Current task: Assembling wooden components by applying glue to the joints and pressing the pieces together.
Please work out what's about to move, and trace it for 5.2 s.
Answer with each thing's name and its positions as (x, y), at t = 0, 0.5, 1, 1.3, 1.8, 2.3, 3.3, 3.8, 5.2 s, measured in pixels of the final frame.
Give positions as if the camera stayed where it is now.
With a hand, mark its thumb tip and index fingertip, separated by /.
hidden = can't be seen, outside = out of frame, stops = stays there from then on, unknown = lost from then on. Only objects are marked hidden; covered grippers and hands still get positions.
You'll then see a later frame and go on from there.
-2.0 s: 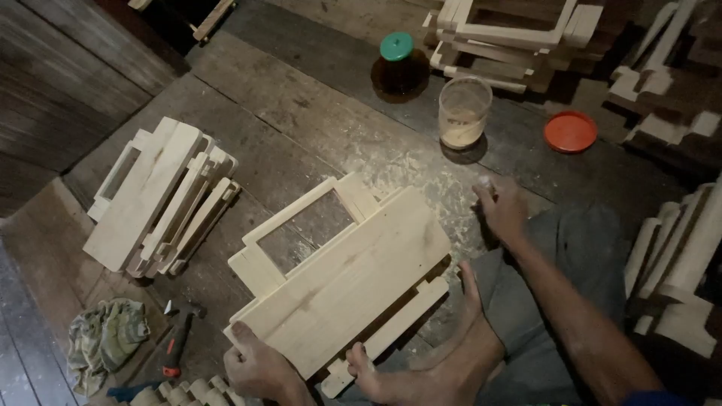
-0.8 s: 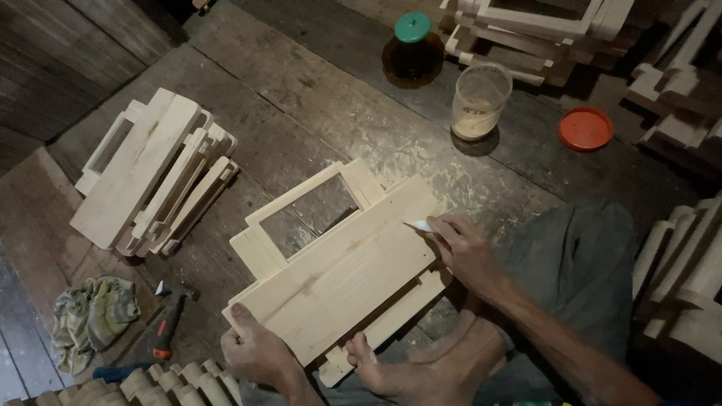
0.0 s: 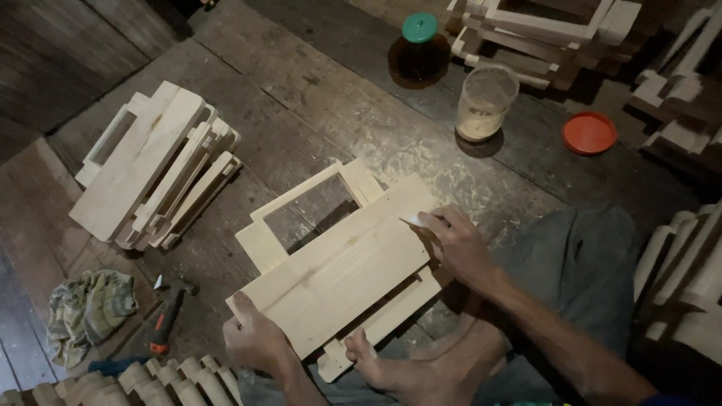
small white glue bottle: (417, 221) (414, 217) (417, 214) (422, 213) (427, 209) (435, 206) (455, 201) (479, 196) (472, 200)
right hand: (423, 235)/(419, 218) (423, 232)/(421, 216) (426, 228)/(422, 211) (428, 225)/(425, 210) (433, 222)/(433, 206) (440, 218)/(440, 205) (461, 205)/(460, 197) (474, 203)/(484, 192) (470, 206)/(474, 190)

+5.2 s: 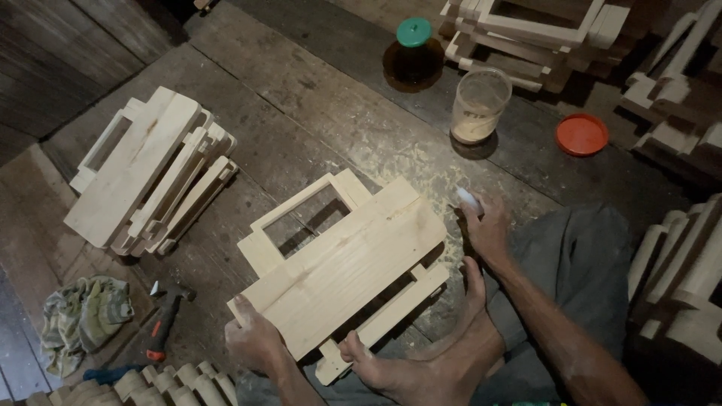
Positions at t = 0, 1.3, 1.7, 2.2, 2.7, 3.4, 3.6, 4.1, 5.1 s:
wooden folding stool: (336, 271) (343, 235) (342, 234) (342, 237) (337, 241) (342, 233) (344, 234) (341, 232) (330, 189)
small white glue bottle: (467, 201) (479, 187) (478, 186) (476, 191) (469, 195) (472, 185) (470, 185) stops
left hand: (235, 300)/(256, 321) (244, 233)/(256, 254) (231, 235)/(251, 246) (234, 229)/(253, 250) (234, 239)/(225, 225) (360, 271)/(359, 232) (364, 273)/(355, 226) (350, 255)/(355, 225) (292, 111)/(280, 91)
right hand: (465, 207)/(469, 192) (479, 181)/(481, 182) (476, 180)/(478, 182) (472, 191)/(476, 189) (467, 193)/(467, 196) (472, 177)/(472, 180) (470, 178)/(472, 183) (468, 179)/(470, 184) (462, 182)/(465, 187)

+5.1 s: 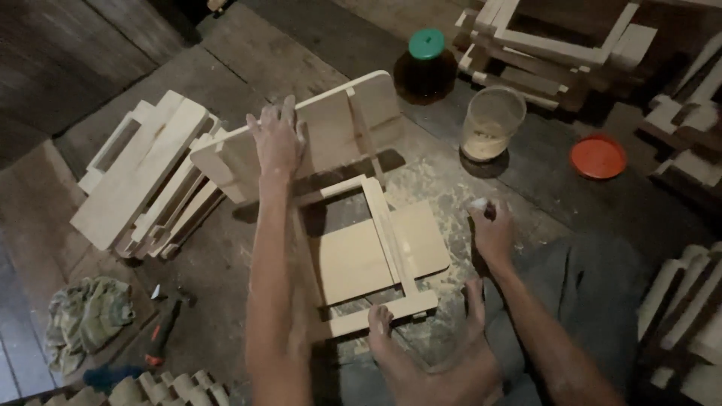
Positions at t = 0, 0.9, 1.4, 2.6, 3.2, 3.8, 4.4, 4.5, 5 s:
wooden folding stool: (336, 203) (339, 200) (335, 205) (340, 259) (348, 260) (335, 246) (331, 240) (330, 240) (333, 235)
small white glue bottle: (479, 206) (475, 205) (474, 207) (471, 218) stops
left hand: (300, 121)/(289, 99) (302, 117)/(289, 97) (301, 119)/(290, 101) (337, 288)/(341, 279) (352, 293)/(354, 280) (318, 285)/(323, 266) (387, 296)/(355, 295) (375, 292)/(349, 285) (374, 272)/(369, 253)
right hand: (477, 206)/(480, 211) (467, 204)/(488, 198) (466, 206)/(485, 201) (466, 217)/(473, 217) (464, 215)/(474, 211) (463, 214)/(470, 212) (460, 214)/(472, 211) (461, 214)/(470, 228) (463, 220)/(469, 223)

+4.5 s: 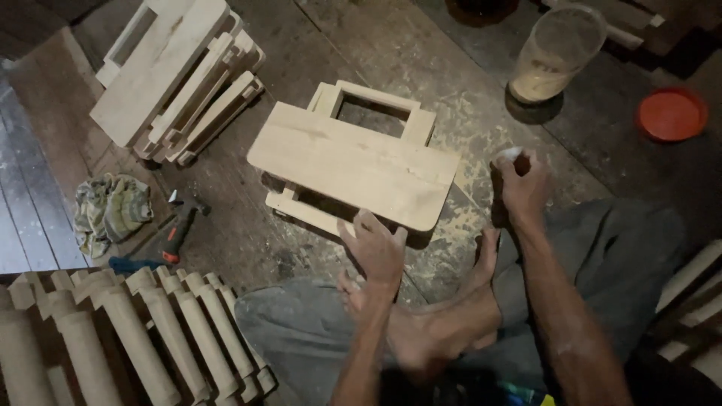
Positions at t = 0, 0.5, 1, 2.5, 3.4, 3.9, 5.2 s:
wooden folding stool: (353, 166) (356, 158) (355, 169) (282, 118) (310, 119) (313, 111) (313, 104)
small white glue bottle: (509, 156) (510, 156) (508, 156) (503, 154) (496, 139) stops
left hand: (394, 226)/(368, 215) (396, 203)/(393, 182) (394, 230)/(385, 212) (245, 190)/(247, 143) (284, 198)/(276, 145) (284, 190)/(277, 143) (292, 176)/(284, 134)
right hand: (503, 152)/(511, 169) (505, 158)/(510, 163) (500, 157)/(513, 156) (499, 160)/(511, 151) (492, 141)/(503, 143) (561, 107)/(575, 76) outside

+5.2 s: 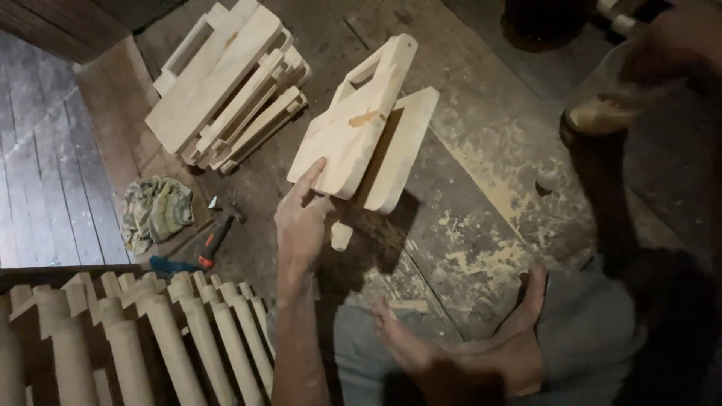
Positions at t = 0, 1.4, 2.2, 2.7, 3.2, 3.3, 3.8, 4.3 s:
wooden folding stool: (361, 133) (371, 141) (372, 140) (373, 139) (349, 144) (346, 157) (303, 143) (278, 152)
small white glue bottle: (546, 180) (546, 180) (546, 180) (546, 180) (546, 180) (549, 180) (442, 136) (304, 116)
left hand: (332, 207)/(327, 160) (379, 196)/(368, 159) (375, 198)/(366, 161) (360, 202)/(350, 164) (306, 210)/(312, 172) (301, 212)/(309, 193) (245, 207)/(262, 193) (236, 198)/(250, 187)
right hand: (660, 36)/(662, 26) (456, 161)/(449, 104) (418, 165)/(451, 105) (416, 250)/(420, 182) (525, 187)/(569, 166) (531, 179)/(557, 175) (437, 140)/(438, 118) (333, 99)/(317, 91)

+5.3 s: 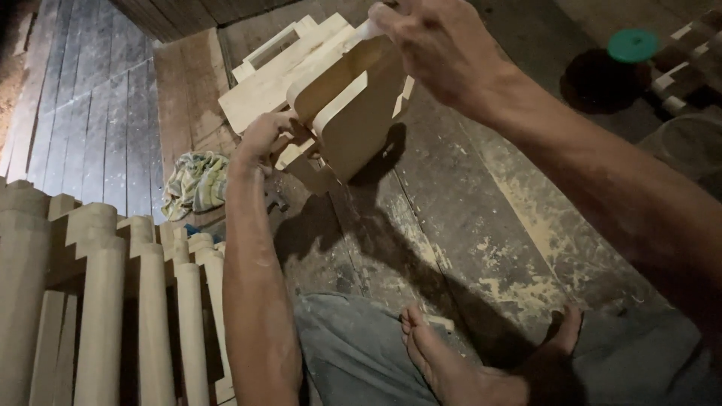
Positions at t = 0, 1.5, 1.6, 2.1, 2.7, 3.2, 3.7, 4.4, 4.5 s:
wooden folding stool: (347, 111) (345, 111) (345, 110) (344, 107) (344, 104) (344, 103) (352, 97) (352, 89) (351, 91)
small white glue bottle: (369, 29) (355, 29) (355, 28) (362, 41) (368, 44) (362, 40) (411, 61) (432, 109) (437, 106)
right hand: (393, 19)/(379, 17) (386, 19)/(374, 11) (388, 21)/(378, 15) (394, 37)/(392, 40) (398, 51)/(393, 53) (393, 36)/(390, 37) (409, 77)/(416, 58) (423, 120)/(429, 108) (425, 118)/(427, 110)

